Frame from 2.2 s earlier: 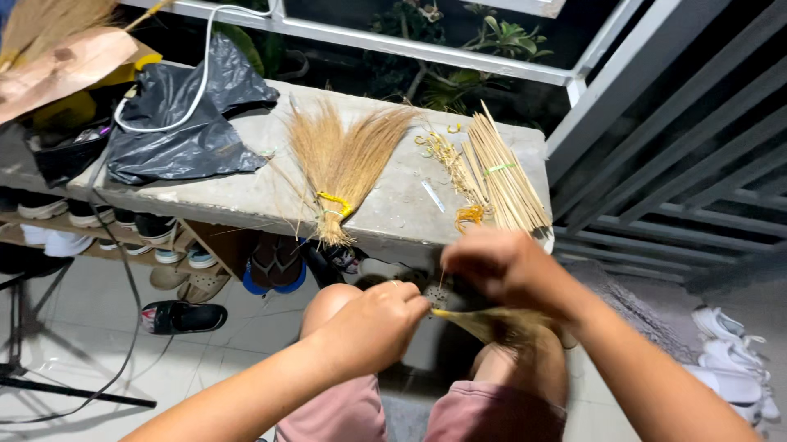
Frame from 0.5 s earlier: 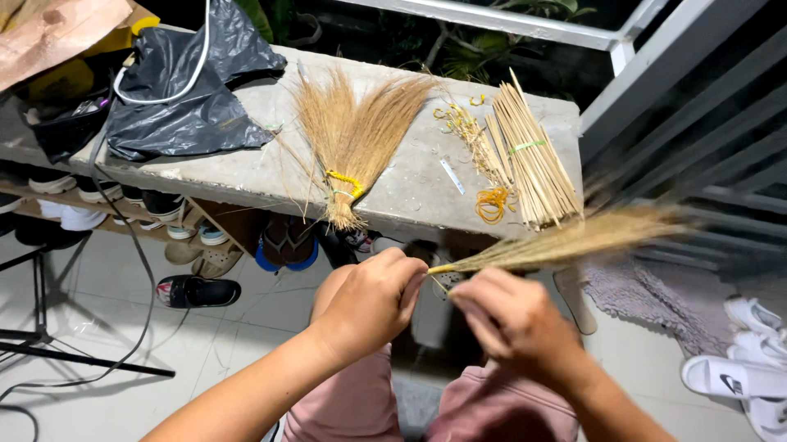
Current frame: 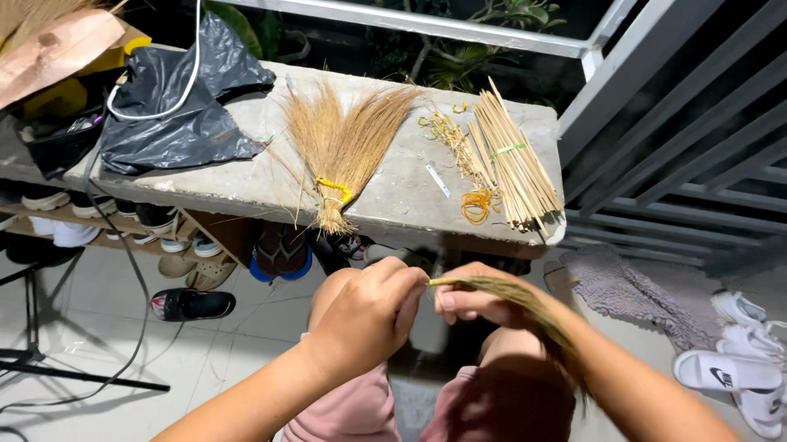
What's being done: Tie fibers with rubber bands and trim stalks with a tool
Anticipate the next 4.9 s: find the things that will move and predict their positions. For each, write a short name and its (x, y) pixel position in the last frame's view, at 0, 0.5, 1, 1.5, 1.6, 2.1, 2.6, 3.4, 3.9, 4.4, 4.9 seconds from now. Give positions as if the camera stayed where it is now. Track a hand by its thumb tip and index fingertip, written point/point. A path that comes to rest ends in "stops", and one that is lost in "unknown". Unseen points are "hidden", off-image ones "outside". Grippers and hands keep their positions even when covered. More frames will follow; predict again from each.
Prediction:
small tied grass fiber bundle: (523, 301) (540, 238) (525, 211) (509, 200) (516, 203) (572, 195) (582, 205) (601, 289) (506, 164) (564, 181) (587, 232)
left hand: (420, 287)/(425, 285) (421, 287)/(431, 281) (448, 301)/(450, 295) (441, 267)/(442, 297) (447, 271)/(445, 289) (460, 273)/(453, 279) (471, 278)/(459, 284) (471, 293)/(473, 288) (465, 256)/(467, 257) (467, 275)/(469, 271) (469, 276)/(470, 273)
right hand: (439, 306)/(448, 318) (445, 305)/(450, 317) (459, 308)/(465, 319) (487, 296)/(487, 304) (487, 299)/(483, 307) (485, 303)/(485, 310) (499, 302)/(494, 304) (487, 287)/(475, 268) (480, 268)/(477, 263) (474, 268)/(471, 271) (491, 287)/(471, 278)

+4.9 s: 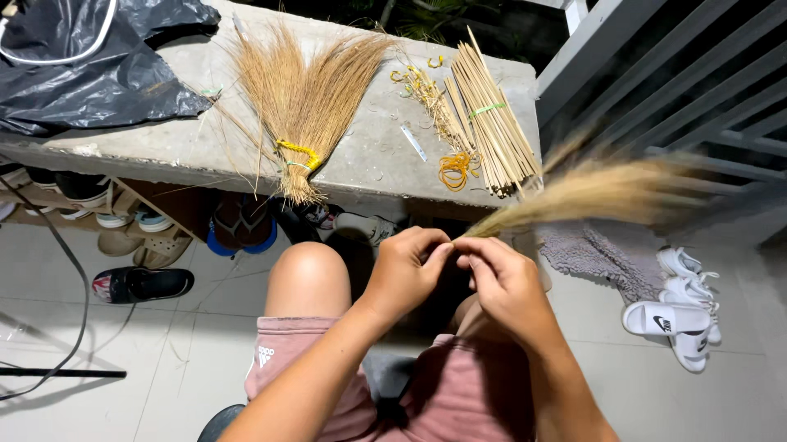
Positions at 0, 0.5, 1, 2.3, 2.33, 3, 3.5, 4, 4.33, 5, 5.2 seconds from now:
small tied grass fiber bundle: (572, 196) (511, 146) (493, 148) (518, 146) (519, 146) (514, 146) (504, 145) (502, 152) (487, 157) (514, 158) (528, 147)
right hand: (472, 256)/(451, 247) (463, 248)/(465, 241) (458, 247)/(456, 248) (462, 247)/(463, 249) (463, 246)/(464, 249) (469, 241)/(462, 252) (472, 247)/(458, 254) (466, 245)/(460, 254) (473, 248)/(468, 252) (463, 249)/(457, 256) (456, 242)/(452, 248)

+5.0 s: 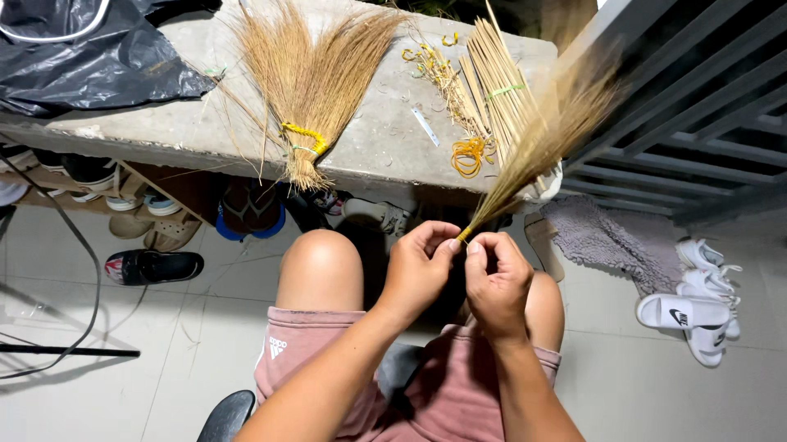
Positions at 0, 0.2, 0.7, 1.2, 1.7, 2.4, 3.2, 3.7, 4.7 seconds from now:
small tied grass fiber bundle: (535, 145) (551, 132) (438, 83) (506, 88) (405, 46) (53, 17) outside hidden hidden
left hand: (455, 240)/(459, 229) (454, 240)/(459, 228) (440, 217)/(441, 200) (408, 223)/(399, 190) (352, 213)/(333, 187) (173, 144)/(187, 146) outside outside outside
right hand: (477, 240)/(471, 248) (471, 233)/(466, 239) (428, 261)/(421, 264) (433, 212)/(432, 208) (374, 218)/(374, 219) (215, 196)/(208, 197) (67, 142)/(60, 139) (113, 127)/(113, 124) (21, 127)/(12, 125)

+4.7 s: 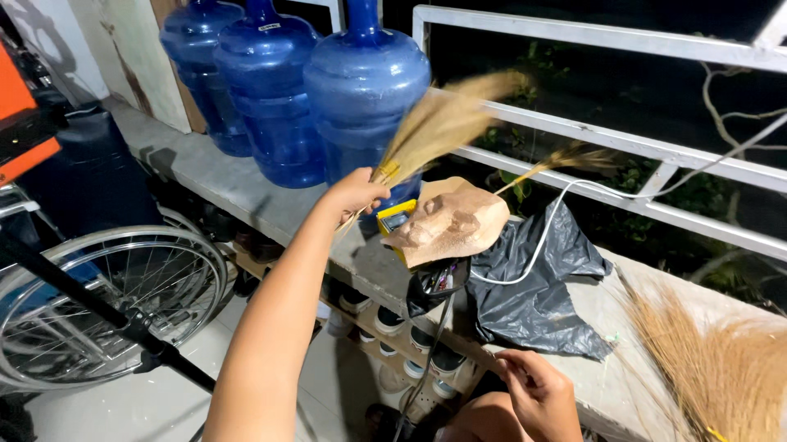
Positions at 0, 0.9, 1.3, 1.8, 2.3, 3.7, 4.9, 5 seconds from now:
bunch of tied grass fiber bundles: (428, 129) (743, 287) (783, 306) outside outside outside outside outside
left hand: (387, 194)/(387, 188) (716, 413)/(716, 410) (729, 420)/(729, 404) (755, 413)/(753, 390) (773, 408)/(772, 384) (775, 397)/(782, 369) (712, 368)/(711, 328) (712, 371)/(712, 328)
right hand: (503, 365)/(497, 361) (702, 438)/(696, 421) outside/(745, 440) (763, 422)/(767, 418) (761, 406)/(768, 399) (755, 400)/(760, 386) (736, 392)/(741, 381) (732, 389)/(738, 379)

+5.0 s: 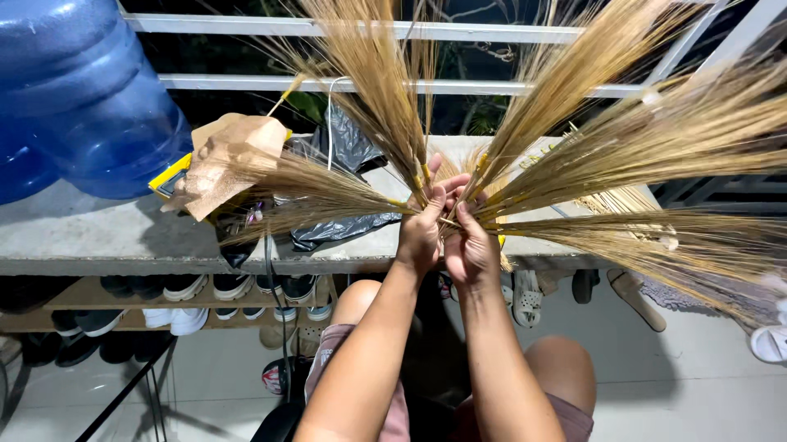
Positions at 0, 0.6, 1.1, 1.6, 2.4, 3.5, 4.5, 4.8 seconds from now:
bunch of tied grass fiber bundles: (480, 145) (466, 147) (464, 149) (468, 146) (465, 150) (396, 140) (234, 133) (118, 127)
left hand: (442, 188)/(438, 159) (444, 194)/(440, 168) (438, 198)/(449, 185) (433, 200)/(440, 208) (439, 212)/(438, 211) (406, 228)/(408, 231) (295, 212)/(292, 217) (207, 199)/(206, 219)
right hand: (454, 194)/(459, 186) (441, 197)/(446, 189) (439, 204)/(445, 194) (416, 218)/(427, 196) (416, 226)/(415, 222) (388, 268)/(386, 268) (316, 261)/(314, 237) (327, 264)/(322, 248)

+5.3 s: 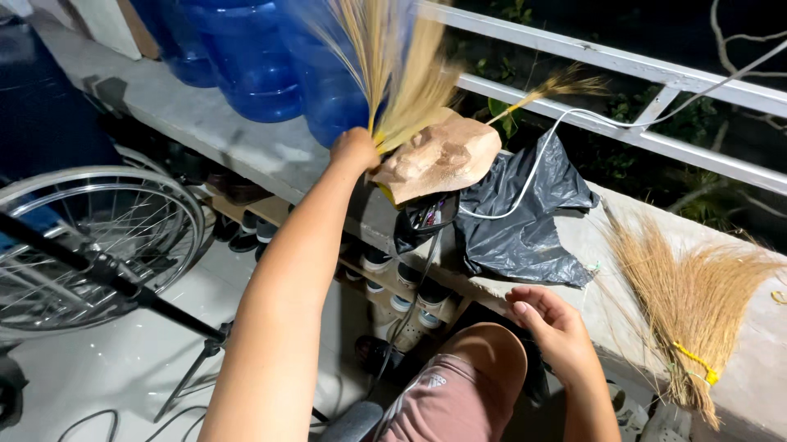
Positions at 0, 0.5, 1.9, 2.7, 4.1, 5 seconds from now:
bunch of tied grass fiber bundles: (396, 80) (413, 106) hidden hidden hidden hidden
left hand: (372, 162)/(365, 149) (362, 168)/(351, 138) outside outside outside outside
right hand: (518, 305)/(511, 293) (533, 317)/(525, 305) outside outside outside outside

